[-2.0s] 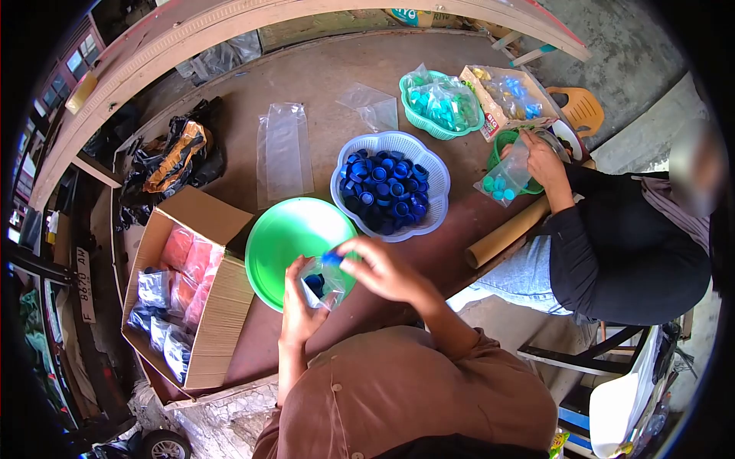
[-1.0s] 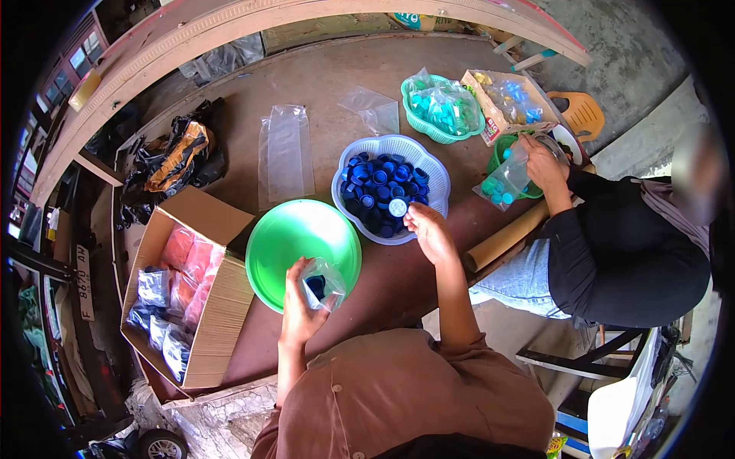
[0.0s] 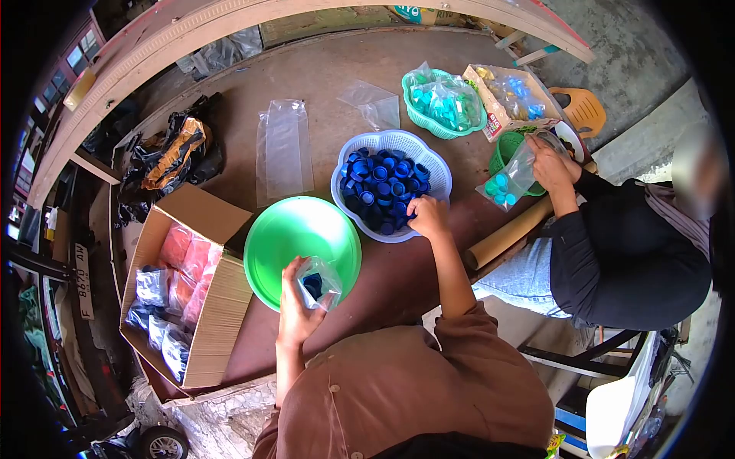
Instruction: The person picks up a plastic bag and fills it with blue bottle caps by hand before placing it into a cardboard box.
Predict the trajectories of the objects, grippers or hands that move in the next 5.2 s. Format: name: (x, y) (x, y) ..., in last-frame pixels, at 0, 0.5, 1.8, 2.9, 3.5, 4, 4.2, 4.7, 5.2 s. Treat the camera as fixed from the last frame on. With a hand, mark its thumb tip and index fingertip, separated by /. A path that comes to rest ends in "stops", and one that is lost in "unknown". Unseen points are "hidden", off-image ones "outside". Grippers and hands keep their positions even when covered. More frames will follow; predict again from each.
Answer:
blue bottle cap: hidden hidden hidden hidden hidden (406, 198) (409, 200) (389, 206) hidden
right hand: (413, 219)/(410, 214) (408, 205)/(405, 199) (405, 192)/(405, 196) (402, 209)/(409, 204) (408, 197)/(410, 195) (405, 195)/(406, 199) (412, 196)/(408, 198) (391, 209)/(394, 207) (369, 227)/(367, 226)

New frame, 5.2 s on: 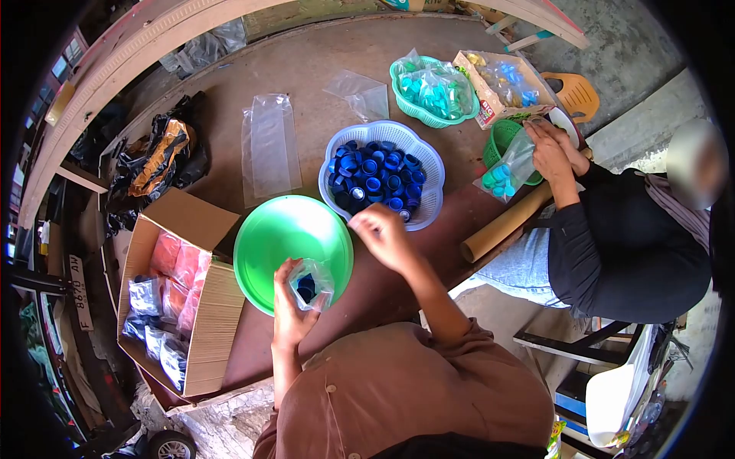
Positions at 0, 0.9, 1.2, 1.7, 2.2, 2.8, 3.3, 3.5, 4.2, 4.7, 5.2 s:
right hand: (359, 226)/(357, 224) (375, 213)/(371, 200) (382, 215)/(378, 195) (314, 280)/(308, 268) (355, 205)/(361, 207) (330, 272)/(328, 269) (355, 207)/(348, 201) (351, 203)/(349, 200) (310, 295)/(309, 286) (363, 215)/(361, 208) (380, 208)/(373, 208)

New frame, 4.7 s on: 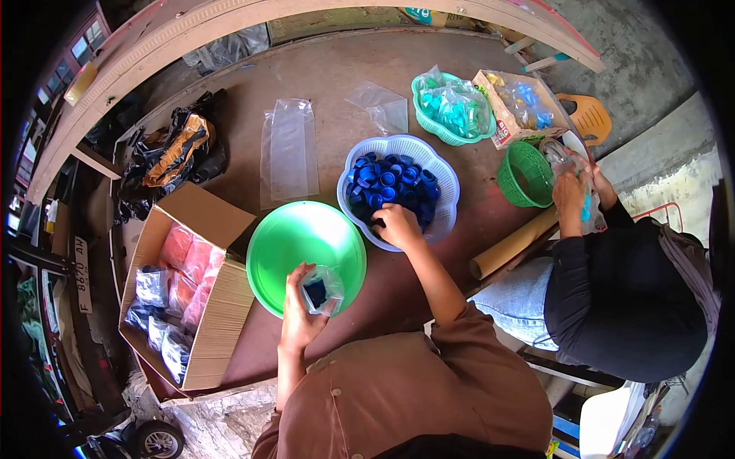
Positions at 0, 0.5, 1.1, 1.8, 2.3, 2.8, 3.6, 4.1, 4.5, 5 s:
blue bottle cap: hidden hidden hidden (374, 215) (318, 283) hidden hidden hidden hidden hidden
right hand: (377, 226)/(376, 220) (397, 221)/(389, 221) (348, 259)/(348, 255) (382, 212)/(381, 217) (334, 288)/(334, 282) (385, 223)/(384, 221) (346, 275)/(343, 267) (391, 226)/(393, 222) (392, 211)/(401, 196) (396, 213)/(400, 205)

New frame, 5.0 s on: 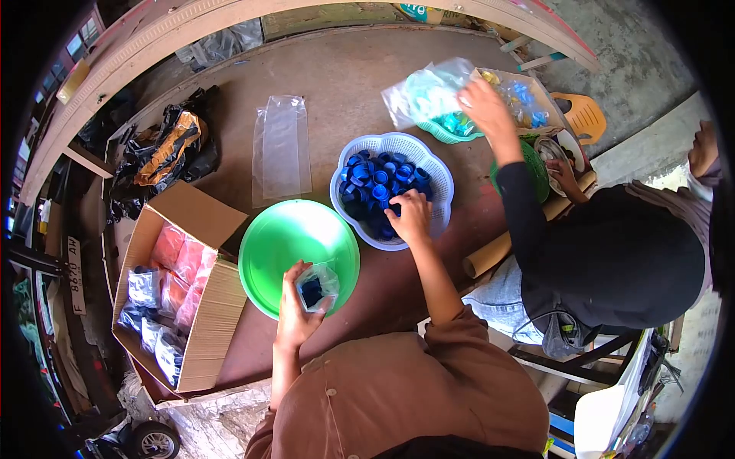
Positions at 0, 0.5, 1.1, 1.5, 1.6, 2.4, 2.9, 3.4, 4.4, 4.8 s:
blue bottle cap with pale liner: (394, 209) (402, 215) (403, 205) (354, 241) (343, 251) hidden hidden hidden hidden hidden
right hand: (389, 211)/(394, 203) (408, 202)/(397, 207) (417, 202)/(406, 201) (371, 238)/(355, 234) (355, 251)/(345, 250) (389, 213)/(389, 212) (396, 208)/(390, 208) (392, 226)/(389, 218) (408, 219)/(408, 216) (397, 238)/(405, 231)

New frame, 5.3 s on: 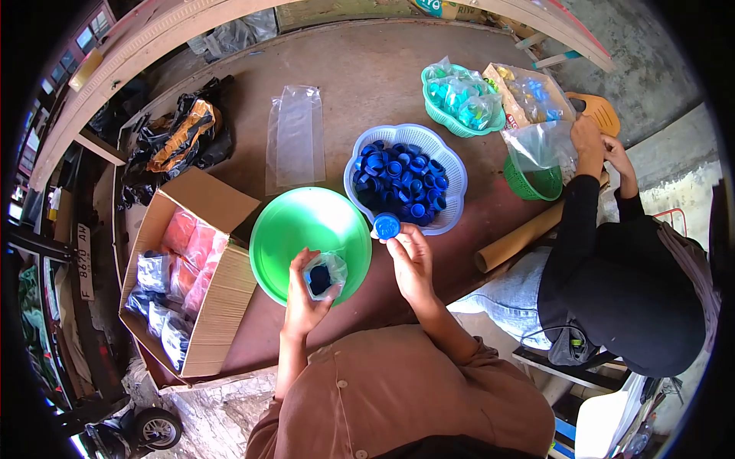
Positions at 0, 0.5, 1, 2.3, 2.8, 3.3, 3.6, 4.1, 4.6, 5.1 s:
clear plastic bag of blue caps: (323, 277) (322, 278) (327, 265) (372, 312) (375, 331) (381, 332) (367, 317) (386, 303) (402, 328) (383, 284)
left hand: (337, 287)/(305, 250) (336, 290)/(306, 248) (334, 278)/(309, 235) (344, 312)/(328, 293) (353, 320)/(332, 287) (349, 315)/(339, 285) (375, 346)/(339, 283) (394, 309)/(386, 297) (387, 339)/(376, 319) (381, 330)/(370, 311)
right hand: (383, 244)/(387, 232) (329, 287)/(327, 278) (343, 246)/(338, 225) (390, 303)/(377, 305) (401, 310)/(385, 305) (399, 312)/(391, 311) (396, 301)/(386, 285) (421, 214)/(417, 191) (442, 278)/(442, 275) (439, 258)/(426, 223)

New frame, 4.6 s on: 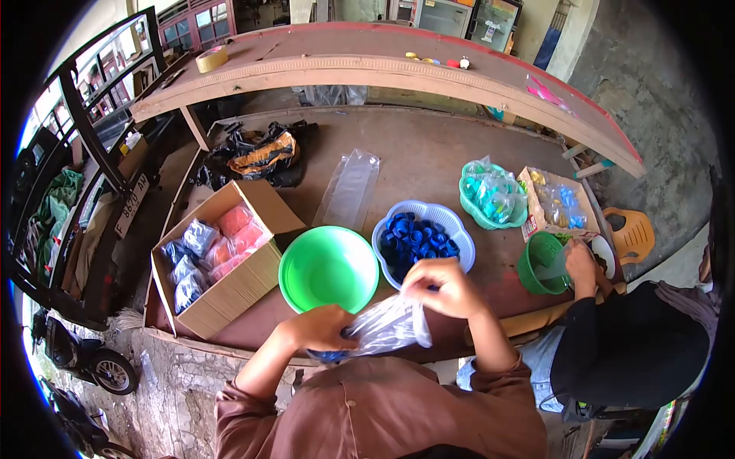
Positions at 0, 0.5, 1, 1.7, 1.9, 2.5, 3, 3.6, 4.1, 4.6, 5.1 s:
clear plastic bag of blue caps: (370, 332) (369, 298) (371, 311) (362, 303) (364, 302) (327, 247) (325, 262) (384, 356) (343, 357) (361, 366) (319, 352)
left hand: (357, 344)/(355, 328) (355, 335)/(353, 320) (356, 339)/(357, 308) (333, 306)/(336, 299) (332, 301)/(335, 295) (349, 272)/(340, 270) (352, 294)/(354, 293) (371, 369)/(369, 362) (330, 360)/(332, 361) (365, 382)/(357, 381) (328, 374)/(302, 340)
right hand: (408, 294)/(408, 291) (416, 290)/(414, 262) (417, 293)/(414, 282) (422, 279)/(425, 274) (423, 286)/(433, 275) (395, 313)/(412, 259) (379, 317)/(384, 297) (381, 370)/(371, 350) (361, 381)/(351, 355) (370, 367)/(358, 350) (343, 359)/(333, 331)

